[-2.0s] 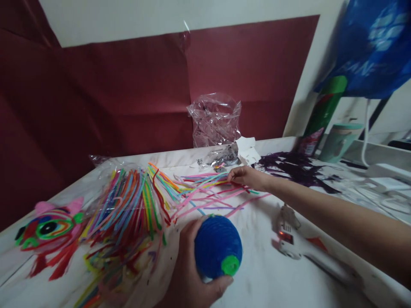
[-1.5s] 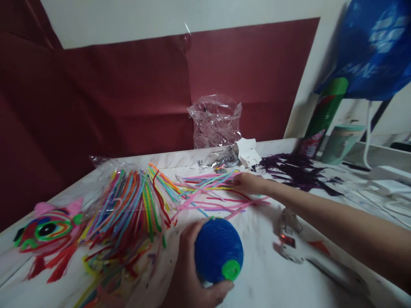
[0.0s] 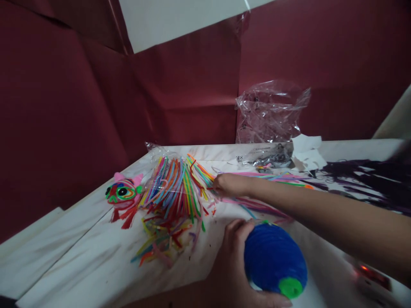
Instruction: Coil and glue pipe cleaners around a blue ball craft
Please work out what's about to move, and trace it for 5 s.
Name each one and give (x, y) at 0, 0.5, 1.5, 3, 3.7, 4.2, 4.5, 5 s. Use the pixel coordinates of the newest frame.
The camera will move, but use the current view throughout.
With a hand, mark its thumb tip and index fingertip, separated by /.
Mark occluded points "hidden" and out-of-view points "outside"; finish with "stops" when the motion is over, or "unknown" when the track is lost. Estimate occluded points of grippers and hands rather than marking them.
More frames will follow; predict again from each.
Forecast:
blue ball craft with green coil: (275, 260) (277, 263) (259, 240) (272, 243) (280, 249) (278, 247) (277, 246) (268, 240)
short red pipe cleaner: (198, 187) (199, 188) (231, 169) (282, 246) (282, 249) (283, 248) (284, 247) (283, 239)
left hand: outside/(255, 223) outside/(256, 224) (265, 266)/(236, 212) (276, 248)/(244, 207) (286, 255)/(249, 213) (280, 253)/(248, 212) (279, 251)/(247, 212) (268, 240)/(238, 207)
right hand: (218, 195)/(218, 201) (208, 211)/(209, 210) (235, 174)/(232, 172) (304, 256)/(310, 267) (304, 261)/(308, 271) (303, 259)/(308, 270) (305, 260)/(309, 271) (311, 248)/(309, 258)

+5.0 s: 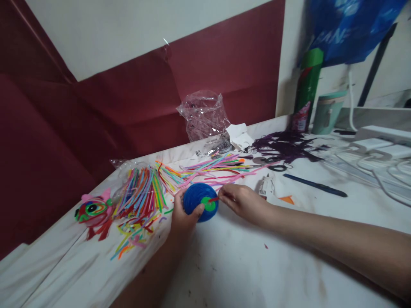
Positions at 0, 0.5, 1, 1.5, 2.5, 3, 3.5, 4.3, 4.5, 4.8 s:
blue ball craft with green coil: (200, 202) (199, 196) (217, 191) stops
short red pipe cleaner: (214, 199) (213, 208) (214, 213) (218, 219) (195, 216) (158, 212) (156, 214) (157, 219) stops
left hand: (202, 202)/(187, 189) (201, 206)/(204, 210) (211, 219)/(210, 223) (169, 206)/(171, 212) (131, 201)/(133, 198) (130, 211)/(134, 208) (141, 210)/(145, 208) (153, 214)/(150, 220) stops
right hand: (221, 196)/(221, 203) (219, 202)/(219, 210) (219, 211)/(218, 217) (222, 216)/(223, 223) (184, 221)/(198, 218) (154, 214)/(155, 210) (148, 222)/(151, 216) (150, 218)/(152, 216) (151, 222)/(153, 220) (153, 224)/(155, 222)

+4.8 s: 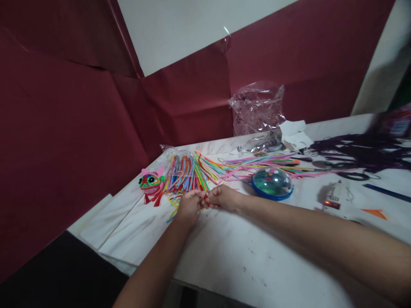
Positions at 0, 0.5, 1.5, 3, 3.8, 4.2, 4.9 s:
short red pipe cleaner: (205, 198) (206, 197) (212, 188) (213, 187) (212, 195) (217, 203) (217, 203)
red pipe cleaner: hidden hidden hidden hidden (181, 191) (200, 203) (305, 185)
left hand: (207, 192)/(203, 198) (203, 189)/(200, 194) (180, 195)/(182, 192) (173, 187)/(171, 185) (180, 186)/(182, 186) (205, 198)/(201, 200) (302, 185)/(290, 198)
right hand: (201, 201)/(201, 200) (202, 203)/(202, 202) (212, 193)/(212, 191) (219, 193)/(227, 199) (226, 200)/(227, 206) (212, 192)/(210, 192) (323, 168)/(321, 185)

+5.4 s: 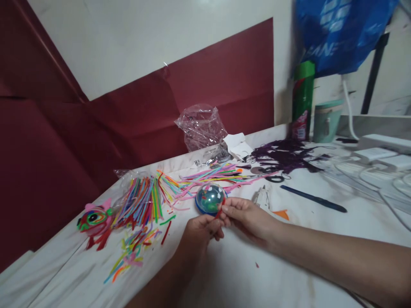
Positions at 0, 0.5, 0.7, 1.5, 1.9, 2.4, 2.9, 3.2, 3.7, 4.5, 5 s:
red pipe cleaner: (220, 210) (217, 221) (217, 224) (221, 226) (217, 244) (223, 224) (217, 221) (221, 220) (221, 226) (221, 235) (223, 229)
left hand: (221, 218)/(221, 227) (218, 222)/(218, 230) (217, 219)/(221, 229) (217, 233)/(218, 236) (220, 232)/(220, 240) (221, 234)/(223, 247) (219, 225)/(221, 234) (219, 229)/(223, 239) (225, 231)/(229, 240) (223, 228)/(224, 239) (222, 229)/(220, 235)
right hand: (220, 207)/(223, 215) (216, 217)/(222, 222) (216, 218)/(222, 227) (216, 227)/(219, 237) (214, 226)/(221, 236) (216, 228)/(229, 234) (218, 215)/(223, 224) (218, 225)/(222, 230) (216, 216)/(225, 227) (218, 216)/(225, 231) (220, 220)/(232, 234)

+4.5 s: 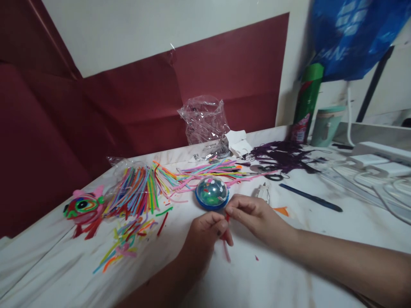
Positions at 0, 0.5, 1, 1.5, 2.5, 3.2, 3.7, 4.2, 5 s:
red pipe cleaner: (226, 228) (228, 222) (224, 217) (227, 218) (225, 216) (221, 215) (215, 232) (215, 234) (220, 235)
left hand: (227, 220)/(227, 231) (227, 221)/(224, 227) (225, 221)/(221, 229) (226, 222)/(221, 226) (224, 217)/(223, 225) (221, 215)/(219, 223) (224, 220)/(221, 227) (224, 224)/(222, 230) (226, 228)/(225, 235)
right hand: (224, 208)/(230, 223) (227, 212)/(238, 227) (221, 213)/(228, 223) (227, 212)/(232, 222) (224, 209)/(229, 218) (223, 214)/(223, 218) (224, 217)/(225, 226) (226, 217)/(229, 226) (232, 223)/(230, 232)

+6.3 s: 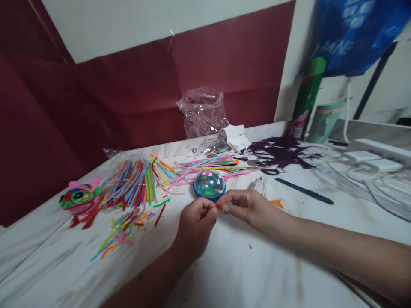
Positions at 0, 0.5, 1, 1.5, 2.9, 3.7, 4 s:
red pipe cleaner: (216, 208) (219, 207) (222, 215) (216, 210) (217, 209) (213, 212) (219, 209)
left hand: (216, 211)/(215, 217) (218, 210)/(218, 215) (218, 218)/(220, 224) (214, 210)/(217, 216) (220, 211)/(220, 216) (216, 210)/(218, 221) (219, 211)/(221, 219)
right hand: (222, 209)/(220, 214) (223, 205)/(225, 212) (228, 215)/(229, 224) (220, 208)/(221, 214) (223, 204)/(225, 211) (219, 212)/(220, 219) (222, 204)/(226, 214)

